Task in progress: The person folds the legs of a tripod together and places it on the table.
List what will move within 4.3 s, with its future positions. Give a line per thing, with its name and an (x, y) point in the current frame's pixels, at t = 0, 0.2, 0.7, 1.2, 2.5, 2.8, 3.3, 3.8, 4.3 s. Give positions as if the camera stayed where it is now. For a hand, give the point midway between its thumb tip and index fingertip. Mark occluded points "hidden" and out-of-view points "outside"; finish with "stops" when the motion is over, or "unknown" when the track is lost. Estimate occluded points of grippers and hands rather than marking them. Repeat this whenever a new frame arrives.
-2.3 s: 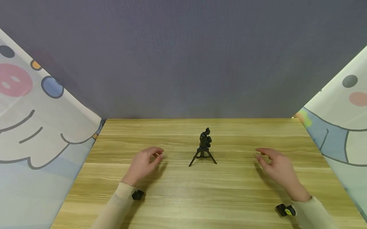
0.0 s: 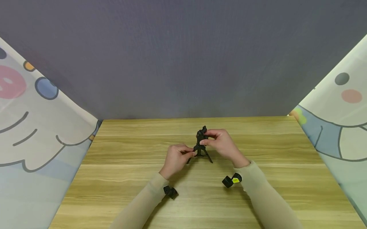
right hand: (199, 141) (199, 141) (202, 138) (202, 141) (212, 149) (208, 157) (206, 157) (206, 156) (212, 153)

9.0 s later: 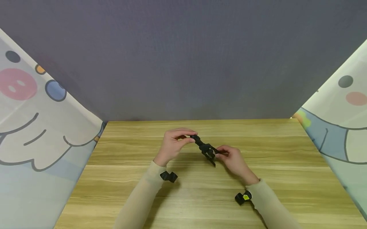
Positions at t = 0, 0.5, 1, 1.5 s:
left hand: (195, 139) (187, 148) (185, 157) (184, 158)
right hand: (216, 156) (227, 151) (226, 152) (224, 153)

